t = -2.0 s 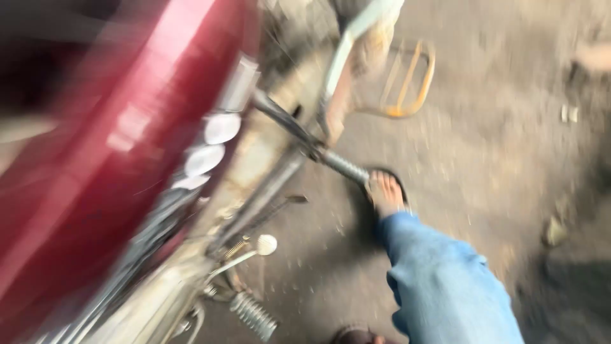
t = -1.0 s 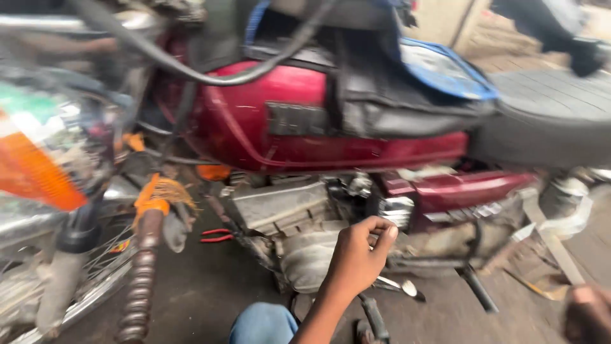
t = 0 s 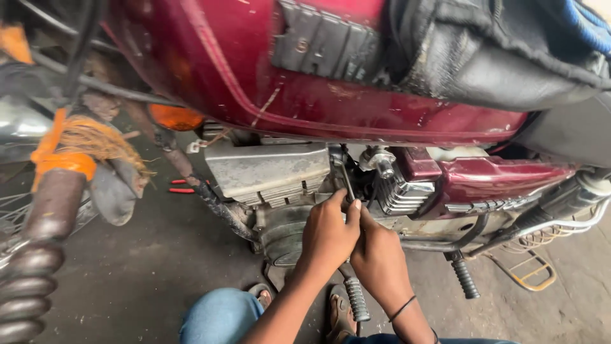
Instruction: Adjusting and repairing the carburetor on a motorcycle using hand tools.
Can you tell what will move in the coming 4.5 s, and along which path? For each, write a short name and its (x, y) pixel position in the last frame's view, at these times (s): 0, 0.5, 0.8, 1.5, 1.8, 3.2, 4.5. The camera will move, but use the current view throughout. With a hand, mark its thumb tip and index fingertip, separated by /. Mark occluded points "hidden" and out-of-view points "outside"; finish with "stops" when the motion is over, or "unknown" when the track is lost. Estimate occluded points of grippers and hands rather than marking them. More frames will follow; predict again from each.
silver ring spanner: (351, 199) (347, 184) (347, 185) (346, 190) (346, 185) (345, 174) (360, 186)
left hand: (358, 202)/(345, 191) (344, 210)/(337, 215) (338, 204)/(336, 208) (357, 228)/(358, 219) (364, 226)/(363, 201) (364, 238)/(360, 238) (346, 265)/(335, 267)
right hand: (360, 232)/(352, 206) (357, 217)/(354, 201) (360, 220)/(352, 199) (358, 231)/(362, 200) (361, 233)/(359, 217) (359, 188)/(365, 185) (370, 220)/(373, 188)

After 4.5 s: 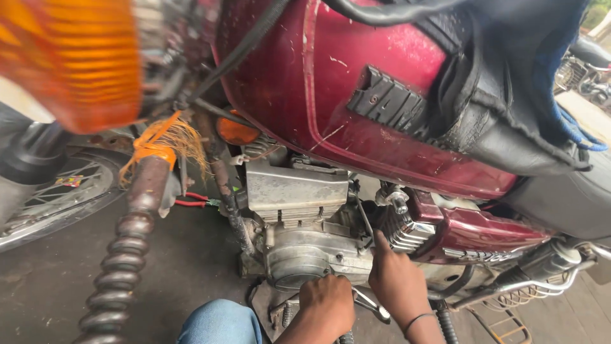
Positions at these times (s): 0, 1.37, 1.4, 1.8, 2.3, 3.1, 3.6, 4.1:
silver ring spanner: (369, 227) (356, 238) (358, 243) (357, 262) (378, 270) (392, 272) (356, 237) (375, 263)
left hand: (352, 298)/(341, 300) (300, 254)/(291, 250) (300, 256)/(291, 251) (350, 246)/(345, 254) (365, 235)/(373, 239) (360, 249)/(353, 241) (344, 231)/(345, 230) (338, 232)/(340, 231)
right hand: (377, 259)/(380, 231) (353, 272)/(361, 244) (354, 273)/(361, 248) (366, 297)/(376, 260) (373, 324)/(388, 281) (391, 267)/(393, 257) (351, 235)/(361, 239) (372, 268)/(380, 247)

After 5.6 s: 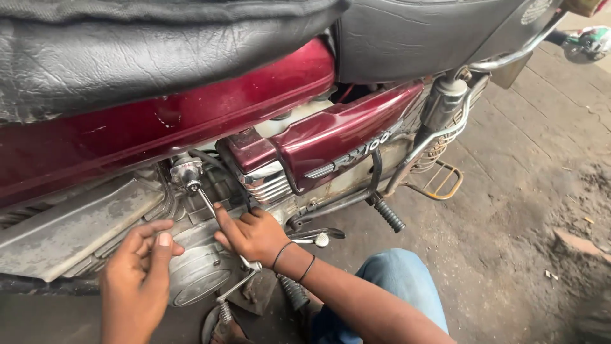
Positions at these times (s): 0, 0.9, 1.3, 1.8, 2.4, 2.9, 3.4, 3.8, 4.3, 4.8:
silver ring spanner: (223, 227) (174, 218) (217, 232) (240, 219) (184, 210) (186, 220) (233, 229) (207, 216) (148, 205) (231, 216)
left hand: (168, 238)/(171, 226) (166, 249)/(170, 236) (177, 241)/(180, 229) (178, 246)/(182, 236) (182, 249)/(181, 238) (181, 257)/(178, 239) (178, 247)/(178, 230) (170, 252)/(166, 234) (175, 258)/(170, 242) (185, 256)/(182, 241)
right hand: (218, 235)/(218, 206) (159, 204)/(189, 229) (215, 229)/(219, 200) (226, 207)/(218, 194) (163, 210)/(199, 208) (162, 222)/(194, 222) (221, 227)/(215, 202) (188, 211)/(188, 199) (143, 217)/(152, 205) (231, 232)/(227, 224)

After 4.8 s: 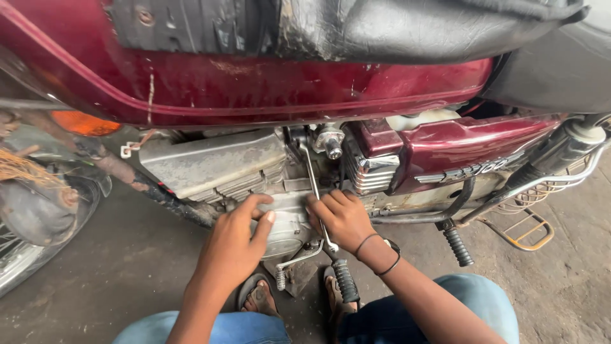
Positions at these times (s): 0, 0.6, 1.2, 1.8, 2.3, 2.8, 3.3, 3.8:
silver ring spanner: (316, 194) (319, 191) (272, 162) (318, 194) (321, 203) (307, 192) (314, 205) (302, 200)
left hand: (271, 216)/(269, 201) (285, 217)/(284, 206) (282, 226)/(278, 215) (288, 179)/(291, 153) (270, 200)/(272, 152) (274, 154)/(276, 143) (281, 177)/(269, 155) (378, 141)/(373, 115)
right hand: (311, 208)/(311, 200) (308, 187)/(313, 172) (268, 169)/(267, 149) (309, 190)/(312, 174) (309, 199)/(313, 183) (296, 181)/(304, 168) (304, 198)/(305, 188) (293, 199)/(297, 191)

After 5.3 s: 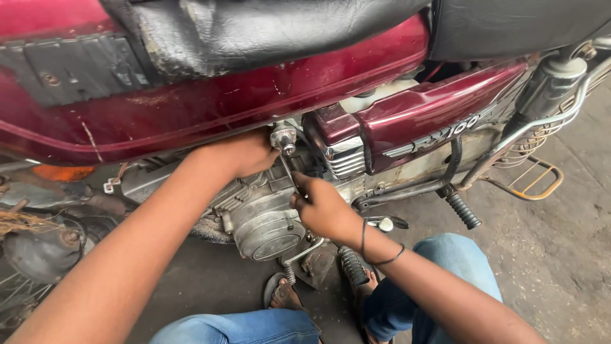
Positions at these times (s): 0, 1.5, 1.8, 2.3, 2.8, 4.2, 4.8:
silver ring spanner: (298, 191) (295, 204) (298, 190) (325, 188) (303, 199) (235, 173) (287, 192)
left hand: (274, 149)/(269, 141) (276, 150)/(268, 141) (289, 146)/(274, 137) (272, 164)/(260, 160) (289, 181)/(274, 173) (252, 176)/(273, 164) (287, 174)/(303, 171)
right hand: (295, 198)/(291, 171) (285, 206)/(285, 177) (299, 202)/(294, 190) (319, 195)/(322, 179) (311, 231)/(309, 202) (215, 196)/(195, 182) (312, 239)/(298, 233)

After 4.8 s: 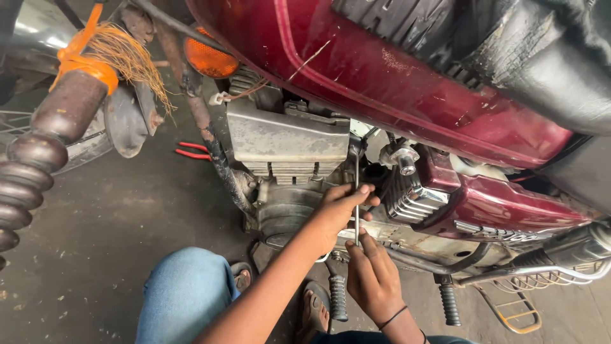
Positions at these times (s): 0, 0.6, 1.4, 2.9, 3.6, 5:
silver ring spanner: (357, 199) (361, 194) (349, 259) (353, 208) (383, 171) (341, 197)
left hand: (366, 184)/(374, 189) (371, 182)/(379, 185) (361, 228)/(340, 193) (319, 208)/(304, 216) (316, 210)/(295, 195) (339, 235)/(327, 228)
right hand: (356, 253)/(353, 240) (383, 236)/(388, 217) (352, 215)/(359, 189) (348, 160)/(355, 150) (361, 142)/(362, 142) (341, 189)/(345, 177)

